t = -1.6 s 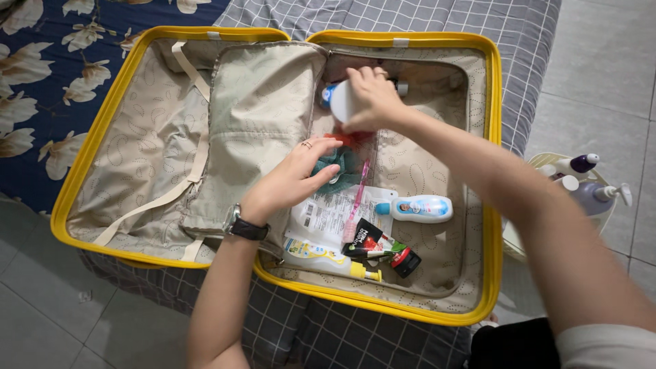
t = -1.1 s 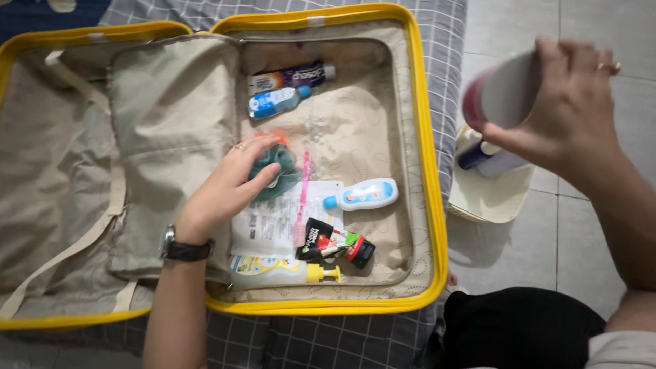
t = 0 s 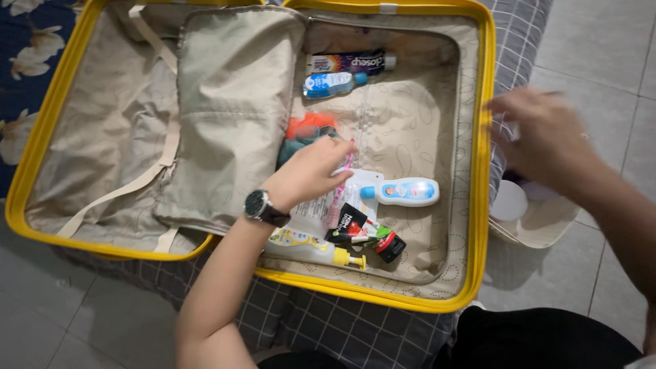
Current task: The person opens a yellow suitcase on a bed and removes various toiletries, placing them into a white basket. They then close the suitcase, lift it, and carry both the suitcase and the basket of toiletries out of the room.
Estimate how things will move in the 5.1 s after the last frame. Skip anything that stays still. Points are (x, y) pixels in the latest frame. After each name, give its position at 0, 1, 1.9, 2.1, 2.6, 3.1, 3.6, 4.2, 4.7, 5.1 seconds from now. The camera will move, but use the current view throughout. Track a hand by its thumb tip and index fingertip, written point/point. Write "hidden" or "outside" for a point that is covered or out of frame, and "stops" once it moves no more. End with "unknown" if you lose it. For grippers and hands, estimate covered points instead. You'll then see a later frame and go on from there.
white refill pouch: (333, 205) (366, 174) (497, 161) (593, 189) (542, 207) (546, 208) (537, 215) (561, 220) (581, 204) (551, 212)
pink toothbrush: (341, 184) (297, 205) stops
left hand: (350, 176)/(353, 153) (383, 179)/(375, 122) (379, 168)/(372, 101) (344, 156)/(340, 97) (340, 151)/(343, 108) (338, 145)/(338, 107) (335, 145)/(336, 110) (332, 142)/(333, 110) (326, 141)/(327, 113) (327, 140)/(329, 115)
right hand: (485, 135)/(488, 118) (390, 141)/(383, 133) (536, 168)/(522, 155) (622, 187)/(614, 172) (586, 214)/(574, 208) (578, 207)/(581, 209) (571, 220)/(569, 217) (529, 221)/(500, 211) (516, 224)/(516, 210) (551, 196)/(554, 192)

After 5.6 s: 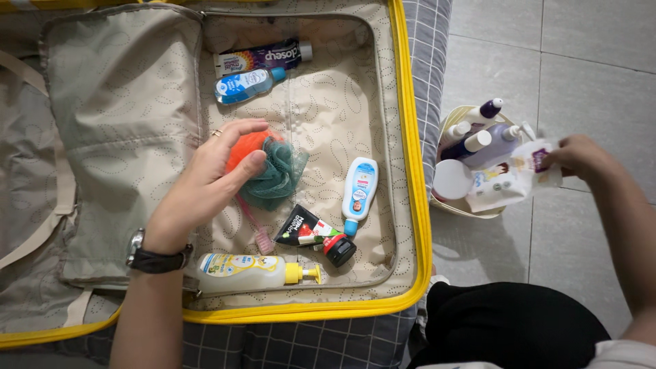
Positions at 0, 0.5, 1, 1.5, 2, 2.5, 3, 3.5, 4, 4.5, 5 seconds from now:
white refill pouch: (510, 176) (505, 203) stops
Closeup toothpaste tube: (262, 57) (262, 57) (262, 57) (255, 64) (314, 71) (536, 149) (507, 134) hidden hidden hidden hidden
small blue bottle: (248, 85) (248, 85) (255, 74) (258, 82) (324, 88) (489, 153) (460, 147) hidden hidden hidden (439, 144)
white lotion bottle with blue cap: (359, 194) (359, 194) (359, 194) (359, 194) (359, 194) (359, 194) (359, 194) (359, 194) (359, 194) (378, 151) (482, 141)
orange and green bath sponge: (264, 166) (275, 168) (279, 180) (290, 176) (282, 179) (281, 178) (282, 175) (278, 175) (276, 186) (278, 183) (287, 173)
left hand: (265, 155)/(266, 126) (284, 181)/(275, 133) (289, 198)/(286, 143) (297, 197)/(292, 139) (292, 194)/(292, 141) (281, 196)/(285, 143) (279, 196)/(284, 142) (278, 196)/(282, 143) (272, 186)/(284, 151) (269, 185)/(284, 140) (273, 181)/(288, 134)
right hand: (542, 162)/(548, 161) (498, 124)/(528, 111) (279, 86)/(269, 38) (272, 97)/(275, 57) (331, 110)/(331, 68) (502, 172)/(495, 143) (469, 144)/(469, 137) (458, 150)/(451, 145) (383, 167)/(365, 148) (378, 172)/(362, 148) (482, 144)/(472, 122)

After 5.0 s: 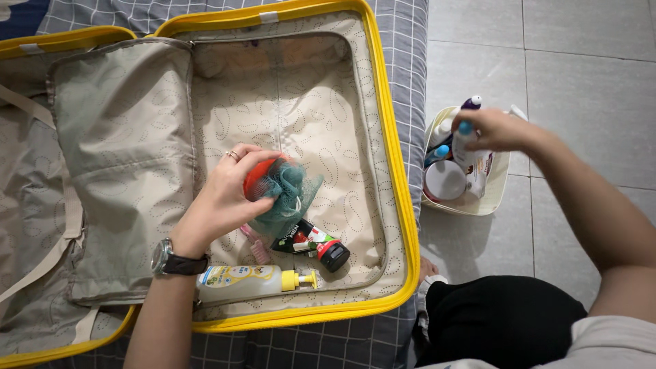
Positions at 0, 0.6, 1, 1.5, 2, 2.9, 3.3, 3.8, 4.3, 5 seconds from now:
white lotion bottle with blue cap: (464, 146) (459, 154) (453, 154) (443, 152) (432, 151) hidden hidden hidden hidden hidden
orange and green bath sponge: (279, 190) (286, 198) (304, 199) (317, 198) (464, 106) (427, 170) stops
black face wash tube: (312, 244) (312, 244) (312, 244) (312, 244) (312, 244) (312, 244) (305, 239) (470, 49) (464, 133) (489, 148)
pink toothbrush: (253, 240) (253, 240) (253, 240) (253, 240) (253, 240) (244, 247) (249, 235) (276, 221) (283, 222) (284, 221)
left hand: (269, 200)/(278, 156) (275, 206)/(287, 167) (312, 203)/(322, 191) (330, 202)/(340, 188) (283, 190)/(300, 167) (248, 227)/(256, 213) (254, 228)/(259, 222) (265, 218)/(267, 215) (276, 225)/(274, 218) (275, 226)/(271, 220)
right hand: (465, 148)/(453, 129) (464, 155)/(467, 155) (372, 191)/(336, 135) (336, 202)/(316, 174) (475, 114)/(467, 88) (346, 271)/(299, 256) (347, 251)/(315, 256) (451, 92)/(461, 52) (458, 156)/(463, 133) (485, 148)/(488, 150)

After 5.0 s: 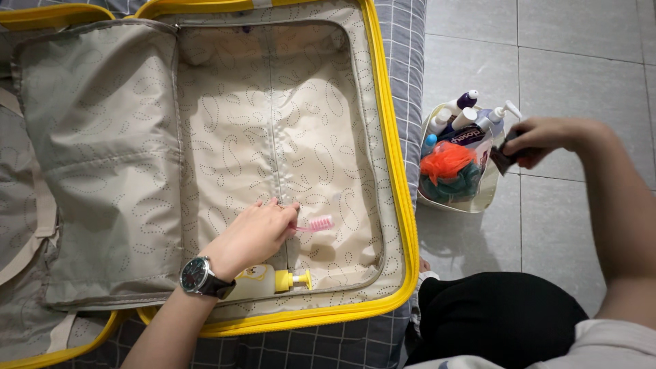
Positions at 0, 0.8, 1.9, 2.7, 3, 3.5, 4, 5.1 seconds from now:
pink toothbrush: (305, 227) (305, 223) (495, 171) (494, 187) hidden hidden hidden hidden
baby wash bottle with yellow pump: (258, 281) (258, 281) (261, 284) (349, 208) (446, 159) (524, 161) (494, 171) hidden
left hand: (293, 230)/(288, 223) (304, 222)/(298, 218) (270, 299)/(267, 269) (348, 214)/(337, 177) (373, 218)/(351, 147) (331, 201)/(323, 166) (323, 198)/(317, 166) (142, 137)/(108, 114)
right hand: (504, 151)/(506, 152) (497, 116)/(517, 108) (497, 153)/(506, 158) (365, 238)/(338, 167) (435, 194)/(431, 120) (512, 165)/(531, 130) (483, 177)/(495, 143) (263, 128)/(270, 75)

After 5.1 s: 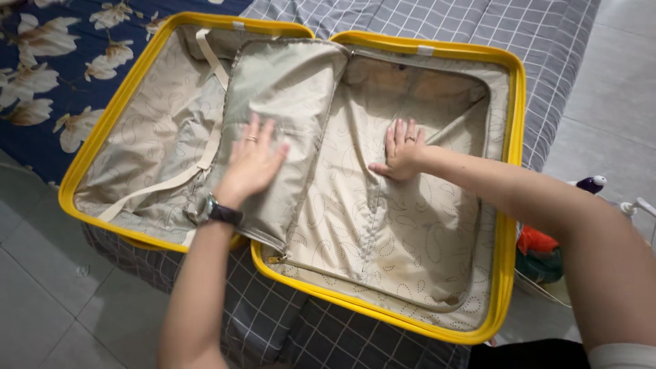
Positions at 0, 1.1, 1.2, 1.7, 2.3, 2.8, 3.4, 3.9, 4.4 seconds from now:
beige suitcase divider flap: (279, 138) (345, 128) (394, 167) (387, 190) (383, 185) stops
left hand: (286, 144)/(268, 120) (403, 173)/(412, 137) (456, 235)/(470, 190) (438, 267)/(453, 238) (323, 180)/(326, 142) (312, 172)/(310, 132) (311, 169)/(309, 130) (307, 167)/(305, 127) (307, 166)/(304, 125)
right hand: (368, 166)/(389, 126) (463, 48)/(395, 67) (459, 57)/(425, 52) (402, 151)/(417, 95) (490, 98)/(495, 43) (362, 73)/(346, 53) (404, 83)/(384, 81) (510, 98)/(504, 94) (405, 154)/(404, 150)

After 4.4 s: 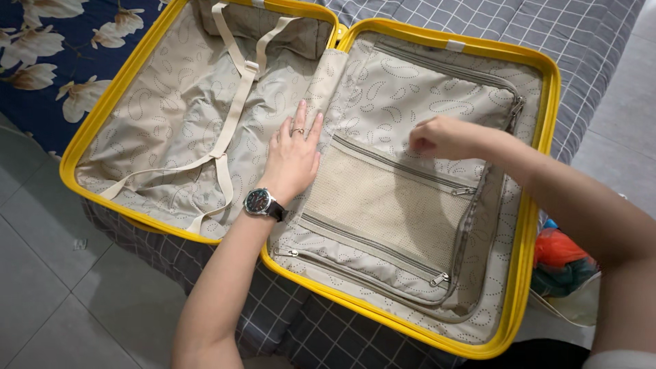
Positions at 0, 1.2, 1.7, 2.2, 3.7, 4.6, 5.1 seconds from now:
left hand: (317, 156)/(319, 113) (316, 154)/(317, 113) (314, 156)/(316, 114) (309, 159)/(312, 120) (316, 163)/(317, 121) (310, 160)/(313, 120) (337, 188)/(344, 156)
right hand: (417, 154)/(417, 151) (417, 145)/(425, 147) (571, 149)/(574, 144) (412, 157)/(412, 154) (418, 160)/(418, 159) (428, 157)/(426, 153) (427, 162)/(425, 160)

